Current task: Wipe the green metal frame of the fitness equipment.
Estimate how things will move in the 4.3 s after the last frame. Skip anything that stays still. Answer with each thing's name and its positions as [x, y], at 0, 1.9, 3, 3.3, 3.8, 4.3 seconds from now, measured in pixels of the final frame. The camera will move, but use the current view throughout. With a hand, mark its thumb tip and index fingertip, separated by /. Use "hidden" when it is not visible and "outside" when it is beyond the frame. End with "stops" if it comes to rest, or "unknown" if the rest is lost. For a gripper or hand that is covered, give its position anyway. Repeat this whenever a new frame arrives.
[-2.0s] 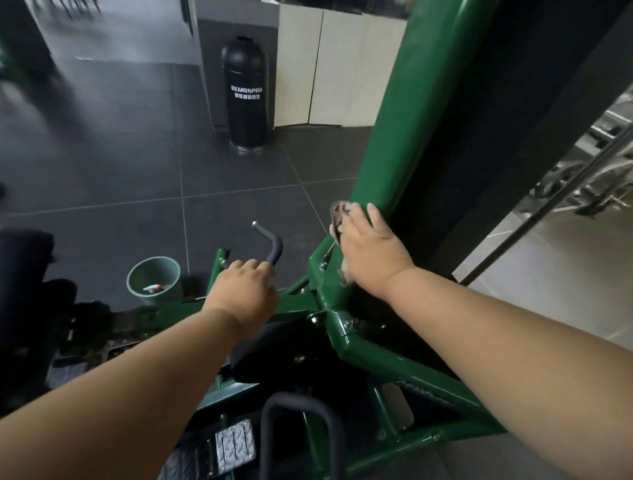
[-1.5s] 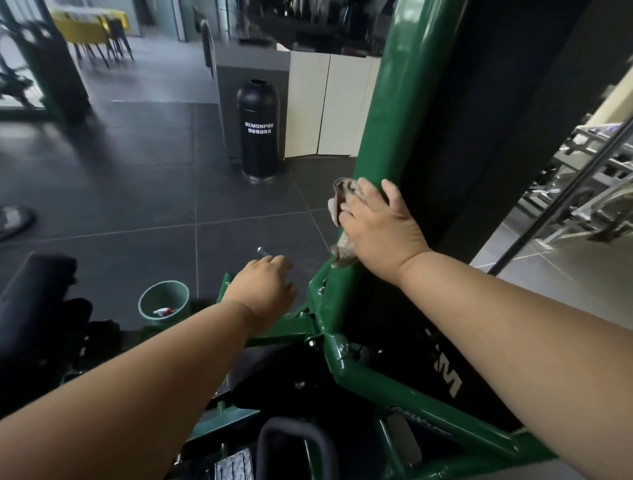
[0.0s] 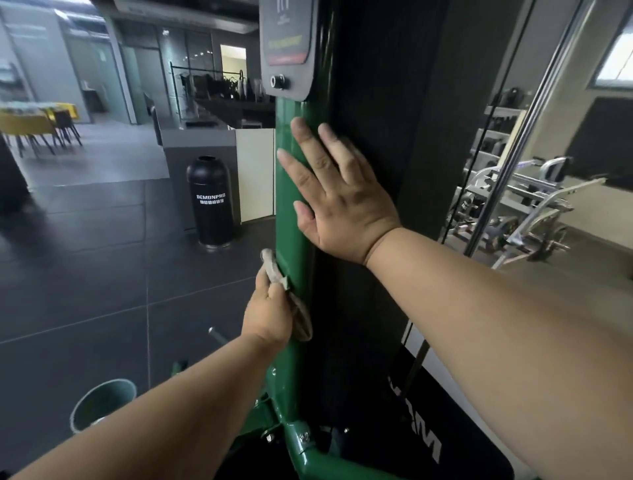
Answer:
beige cleaning cloth: [285, 292] [284, 348] [281, 356] [278, 390] [279, 386] [291, 417]
left hand: [277, 281]/[271, 253] [270, 342]/[283, 348] [269, 340]/[289, 349] [268, 376]/[282, 387] [266, 372]/[286, 387] [285, 409]/[288, 402]
right hand: [302, 195]/[291, 141] [307, 208]/[301, 161] [301, 249]/[302, 211] [293, 294]/[300, 255] [322, 440]/[322, 397] [331, 466]/[342, 444]

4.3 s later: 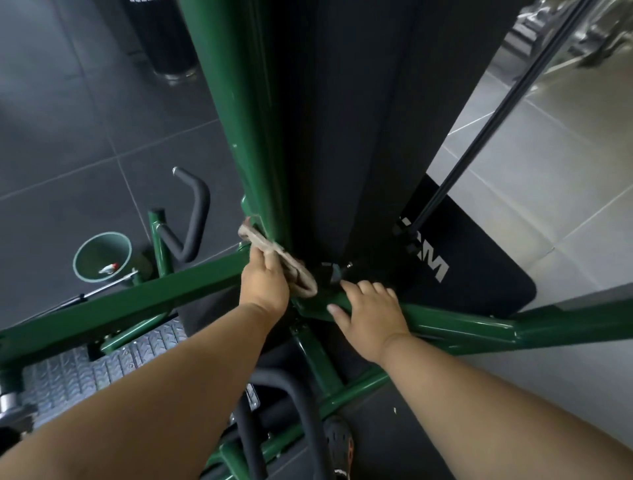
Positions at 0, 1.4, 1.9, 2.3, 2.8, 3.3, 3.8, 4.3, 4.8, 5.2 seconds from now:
beige cleaning cloth: [281, 259] [321, 312] [324, 293] [352, 299] [437, 311] [449, 316] [404, 309] [389, 302] [373, 296] [361, 291]
left hand: [271, 251]/[275, 243] [312, 313]/[322, 291] [283, 311]/[303, 292] [301, 333]/[309, 294] [330, 336]/[322, 298] [341, 348]/[338, 298] [332, 348]/[340, 298] [314, 339]/[324, 290] [312, 343]/[317, 295] [305, 346]/[316, 297]
right hand: [333, 303]/[345, 280] [326, 350]/[325, 302] [329, 317]/[335, 308] [332, 319]/[335, 285] [442, 324]/[435, 298] [446, 324]/[443, 300] [404, 323]/[402, 299] [326, 286]/[329, 291] [466, 308]/[449, 299] [355, 311]/[351, 290]

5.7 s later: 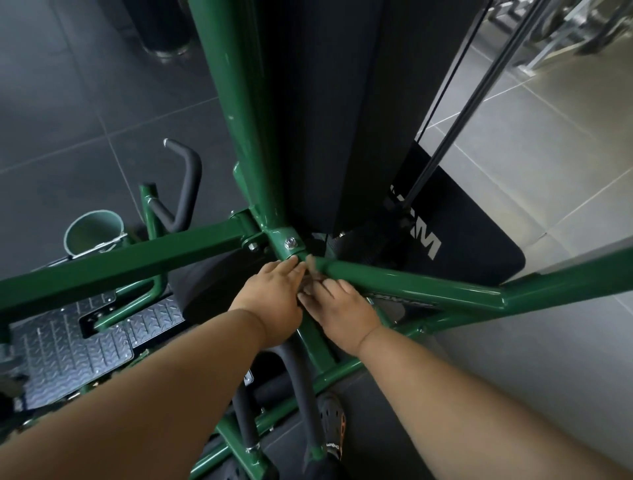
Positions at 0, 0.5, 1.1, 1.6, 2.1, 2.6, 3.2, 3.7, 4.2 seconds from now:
beige cleaning cloth: [312, 277] [344, 291] [442, 290] [444, 318] [467, 317] [480, 270] [438, 280] [535, 282] [608, 295]
left hand: [291, 304]/[302, 259] [283, 321]/[301, 263] [351, 321]/[362, 267] [360, 305]/[379, 262] [356, 312]/[378, 265] [361, 312]/[375, 263] [364, 316]/[375, 264] [411, 306]/[417, 293] [447, 368]/[453, 320]
right hand: [321, 304]/[308, 288] [378, 311]/[359, 297] [412, 322]/[448, 289] [495, 308]/[485, 294] [485, 292]/[470, 296] [460, 276]/[471, 265] [426, 319]/[441, 272] [553, 302]/[553, 265] [628, 329]/[628, 266]

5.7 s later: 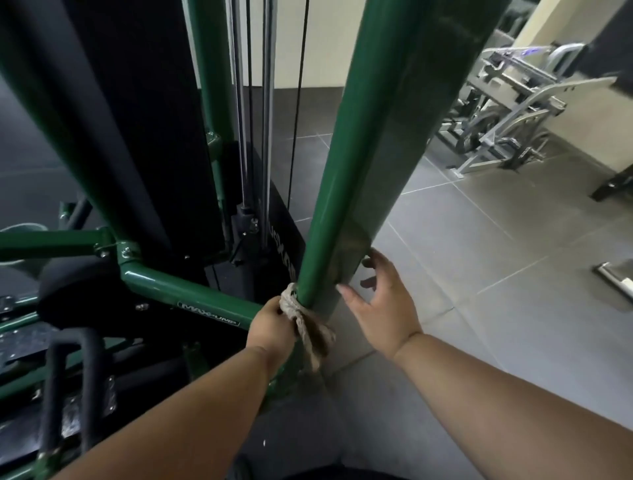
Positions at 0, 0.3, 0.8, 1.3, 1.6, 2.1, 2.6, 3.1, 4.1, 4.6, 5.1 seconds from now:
beige cleaning cloth: [308, 323] [303, 329] [319, 320] [313, 286] [322, 306] [341, 238] [329, 255] outside outside hidden hidden
left hand: [294, 310]/[301, 305] [287, 319]/[294, 315] [313, 325]/[313, 303] [321, 295]/[315, 261] [343, 323]/[339, 298] [345, 254]/[339, 213] [340, 275]/[335, 241] [427, 43]/[438, 15] [436, 48]/[476, 23] unknown
right hand: [339, 285]/[365, 248] [341, 279]/[352, 256] [341, 278]/[350, 257] [368, 256]/[352, 255] [368, 254]/[351, 254] [382, 234]/[360, 246] [403, 213]/[372, 220] [442, 118]/[400, 131] outside/[443, 17] outside outside

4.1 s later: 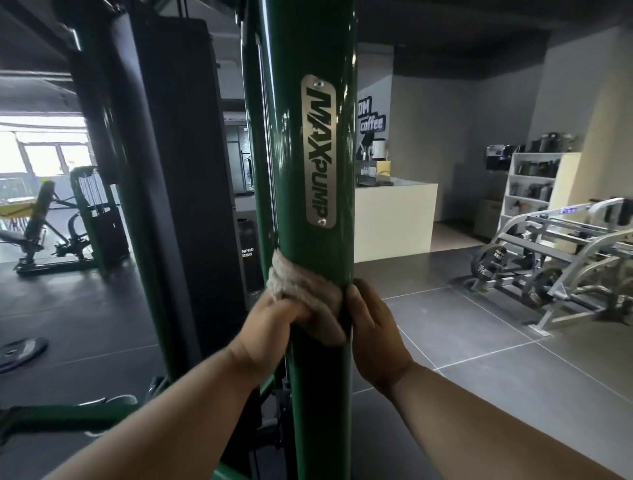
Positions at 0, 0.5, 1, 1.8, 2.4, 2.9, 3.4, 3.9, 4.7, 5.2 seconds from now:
beige cleaning cloth: [309, 293] [309, 95] [313, 186] outside outside [371, 272] [368, 165] [344, 142] [338, 268] [340, 264]
left hand: [305, 318]/[323, 305] [320, 97]/[320, 99] [318, 181]/[324, 177] outside outside [368, 272]/[332, 251] [379, 170]/[347, 127] [365, 149]/outside [294, 137]/[272, 57] [291, 263]/[303, 253]
right hand: [351, 283]/[334, 287] [354, 248]/[336, 252] [354, 241]/[334, 243] [344, 168]/[335, 168] [352, 161]/[340, 162] [409, 213]/[399, 192] [402, 130]/[387, 114] [365, 131]/[347, 113] [340, 228]/[326, 213] [342, 238]/[330, 234]

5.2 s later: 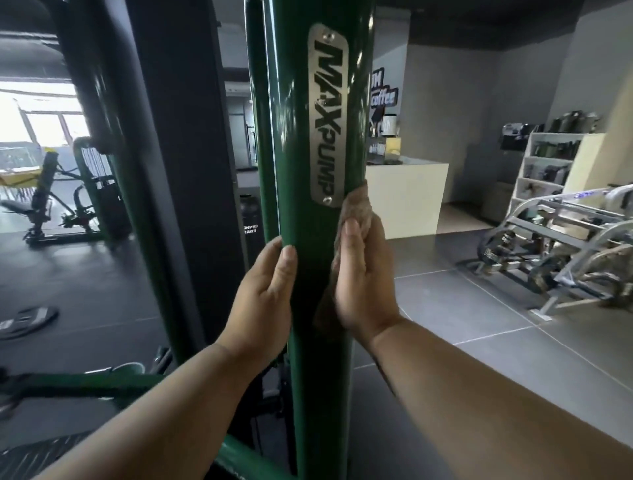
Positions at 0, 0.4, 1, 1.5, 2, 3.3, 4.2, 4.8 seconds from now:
beige cleaning cloth: [346, 247] [339, 349] [339, 411] [335, 445] [338, 455] outside outside outside
left hand: [292, 246]/[306, 235] [295, 269]/[306, 256] [302, 331]/[316, 327] [312, 380]/[317, 372] [309, 426]/[313, 417] outside/[308, 479] outside/[297, 472] outside
right hand: [350, 220]/[336, 214] [351, 299]/[339, 283] [348, 352]/[334, 334] [344, 387]/[333, 368] [339, 420]/[334, 404] outside/[330, 468] outside outside

